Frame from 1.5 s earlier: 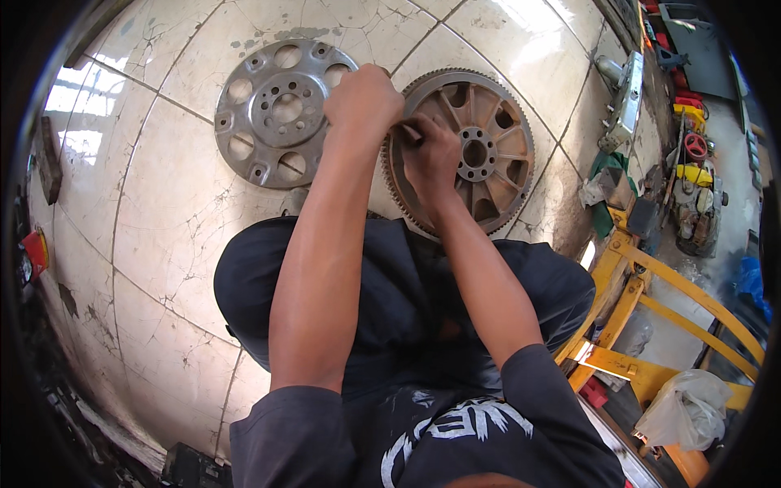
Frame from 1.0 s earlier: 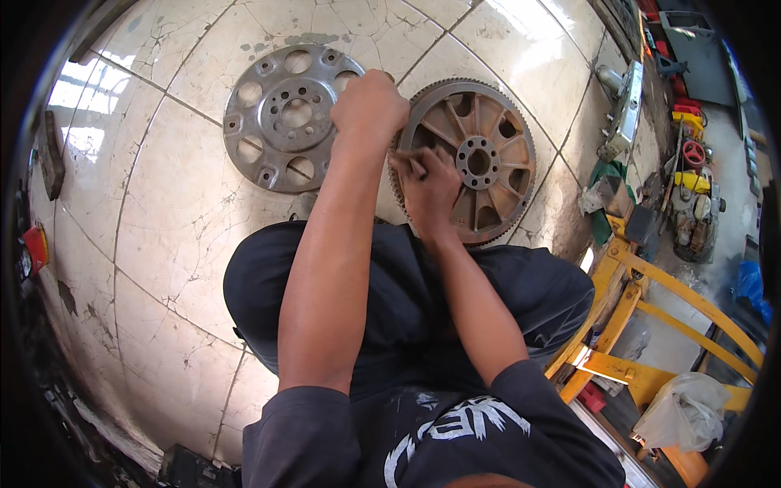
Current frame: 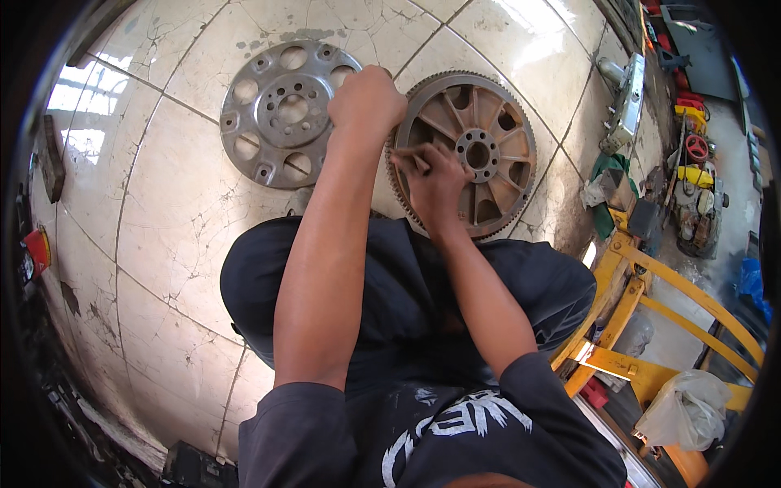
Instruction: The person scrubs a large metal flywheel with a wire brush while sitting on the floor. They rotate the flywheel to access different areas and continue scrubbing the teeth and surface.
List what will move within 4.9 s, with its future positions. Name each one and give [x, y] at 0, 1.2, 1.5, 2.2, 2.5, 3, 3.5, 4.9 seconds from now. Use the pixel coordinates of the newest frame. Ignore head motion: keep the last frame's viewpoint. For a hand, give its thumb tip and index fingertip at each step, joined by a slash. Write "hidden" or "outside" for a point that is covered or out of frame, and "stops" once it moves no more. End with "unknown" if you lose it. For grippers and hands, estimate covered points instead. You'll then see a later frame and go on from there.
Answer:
folded brown sandpaper piece: [415, 160] [414, 133] [414, 139] [419, 129] [426, 108] [427, 97] [448, 86] [447, 82]
right hand: [396, 159]/[409, 155] [400, 137]/[407, 134] [397, 143]/[406, 140] [407, 129]/[416, 125] [414, 108]/[425, 106] [410, 86]/[424, 89] [436, 85]/[438, 81] [434, 71]/[459, 79]

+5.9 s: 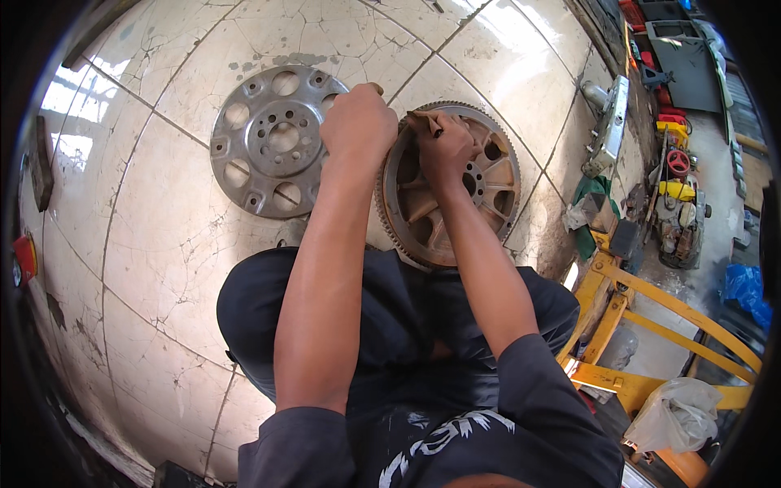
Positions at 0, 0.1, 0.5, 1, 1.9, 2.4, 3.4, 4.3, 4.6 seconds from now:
folded brown sandpaper piece: [425, 122] [454, 114] [456, 108] [409, 150] [465, 175] [501, 165] [462, 171] [419, 238] [422, 234]
small brown sandpaper piece: [375, 88] [377, 91] [378, 88] [377, 86] [392, 87] [403, 110] [442, 153] hidden hidden
left hand: [371, 113]/[377, 95] [373, 114]/[380, 97] [370, 113]/[377, 95] [374, 112]/[379, 94] [395, 108]/[390, 90] [403, 124]/[403, 102] [461, 162]/[466, 145] [396, 160]/[388, 131] [400, 144]/[385, 130]
right hand: [416, 107]/[428, 112] [437, 101]/[449, 115] [437, 104]/[448, 110] [398, 149]/[405, 143] [441, 171]/[444, 161] [502, 160]/[499, 149] [472, 161]/[464, 152] [410, 238]/[417, 228] [409, 240]/[418, 227]

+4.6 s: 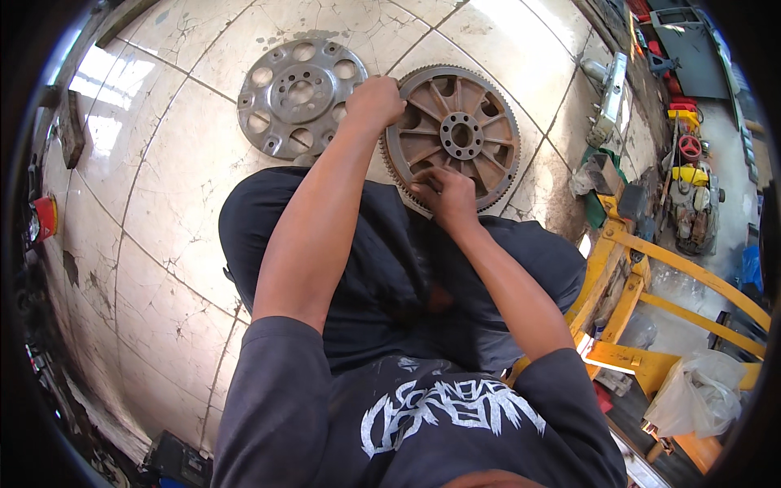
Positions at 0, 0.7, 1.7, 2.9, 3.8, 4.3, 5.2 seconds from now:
folded brown sandpaper piece: [423, 184] [422, 191] [416, 181] [412, 153] stops
right hand: [412, 189]/[420, 178] [414, 193]/[419, 185] [409, 181]/[415, 174] [401, 155]/[409, 149] stops

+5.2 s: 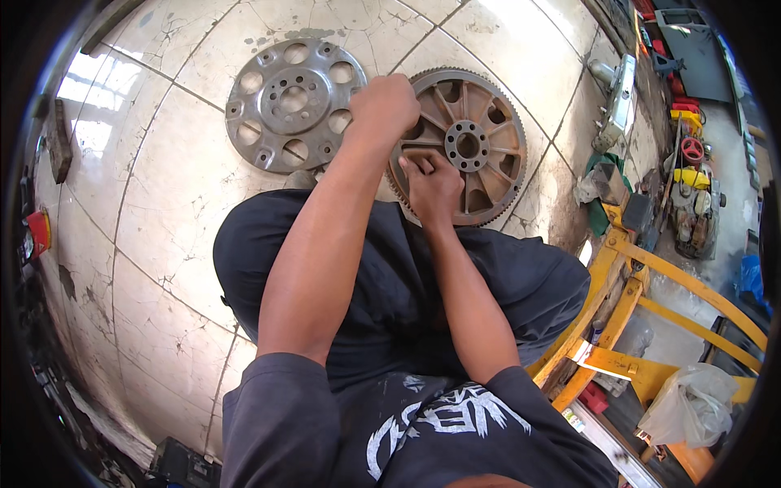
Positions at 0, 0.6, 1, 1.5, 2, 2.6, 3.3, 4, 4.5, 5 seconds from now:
folded brown sandpaper piece: [417, 160] [416, 156] [415, 146] [416, 135] [414, 141] [415, 156] [456, 146] [453, 148] [489, 168] [490, 188]
small brown sandpaper piece: hidden hidden hidden hidden hidden hidden [404, 152] [432, 137] [462, 145] [438, 163]
left hand: [402, 107]/[398, 100] [402, 99]/[396, 94] [401, 97]/[398, 91] [400, 96]/[399, 89] [397, 91]/[395, 83] [391, 84]/[392, 66] [428, 174]/[426, 138] [446, 153]/[447, 136] [486, 163]/[469, 143] [464, 180]/[448, 156]
right hand: [403, 158]/[412, 152] [402, 154]/[411, 146] [403, 142]/[411, 137] [403, 134]/[411, 131] [401, 137]/[409, 135] [405, 151]/[413, 148] [466, 144]/[455, 131] [445, 147]/[451, 144] [475, 178]/[484, 157] [478, 191]/[490, 179]

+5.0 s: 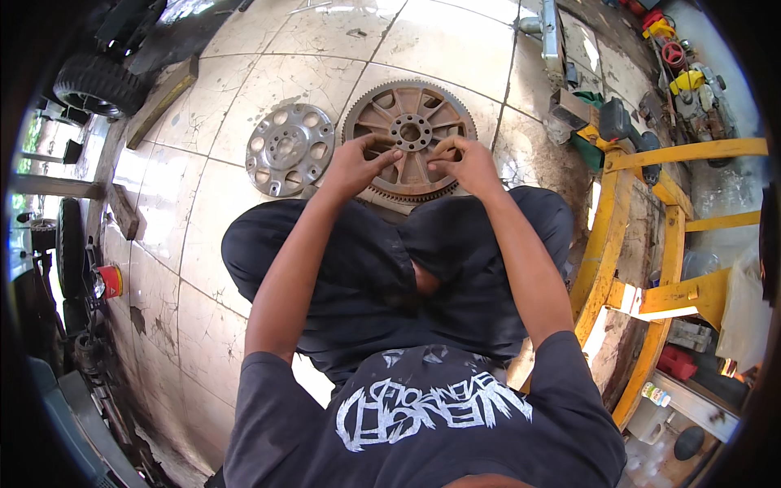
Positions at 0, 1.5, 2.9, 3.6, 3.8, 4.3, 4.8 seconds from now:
folded brown sandpaper piece: [442, 159] [427, 155] [414, 193] [426, 190] [411, 186] [406, 194] [408, 185]
small brown sandpaper piece: [379, 151] [399, 156] [346, 136] [343, 139] hidden hidden hidden
left hand: [400, 154]/[391, 145] [412, 157]/[410, 154] [366, 135]/[356, 134] [364, 138]/[346, 138] [373, 142]/[353, 146] stops
right hand: [431, 164]/[440, 152] [417, 162]/[422, 151] [413, 196]/[410, 189] [425, 196]/[422, 188] [409, 192]/[407, 183] [404, 200]/[402, 193] [401, 194]/[402, 185]

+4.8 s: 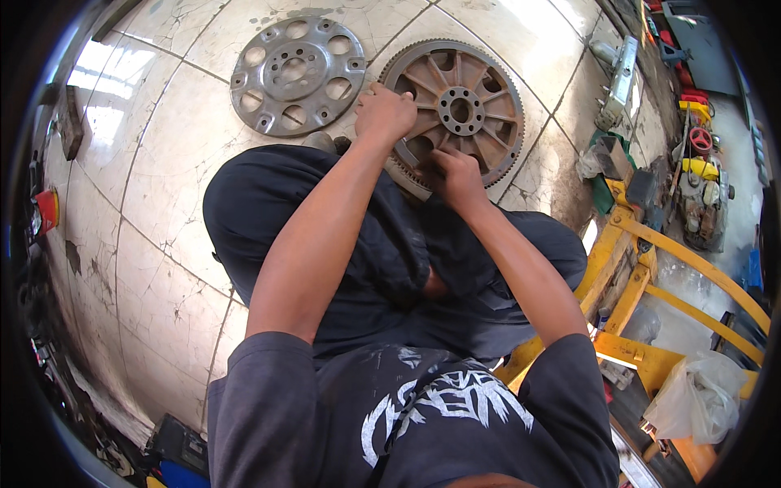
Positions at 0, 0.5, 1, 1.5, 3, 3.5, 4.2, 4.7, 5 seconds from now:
folded brown sandpaper piece: [431, 165] [425, 170] [420, 160] [406, 146] [432, 117] [490, 106] [515, 119] stops
small brown sandpaper piece: hidden hidden hidden hidden [406, 96] [358, 78] [365, 77] [366, 67] [354, 85]
left hand: [408, 96]/[369, 88] [399, 94]/[379, 95] [399, 88]/[377, 91] [392, 80]/[374, 87] [420, 94]/[415, 92] [366, 81]/[355, 80] [375, 81]/[375, 68] [379, 71]/[377, 58] [367, 87]/[366, 76]
right hand: [419, 173]/[424, 163] [423, 178]/[423, 170] [414, 171]/[417, 162] [398, 149]/[405, 144] [423, 115]/[428, 104] [474, 104]/[483, 93] [517, 110]/[517, 115] [513, 108]/[511, 115] [512, 112]/[511, 120]

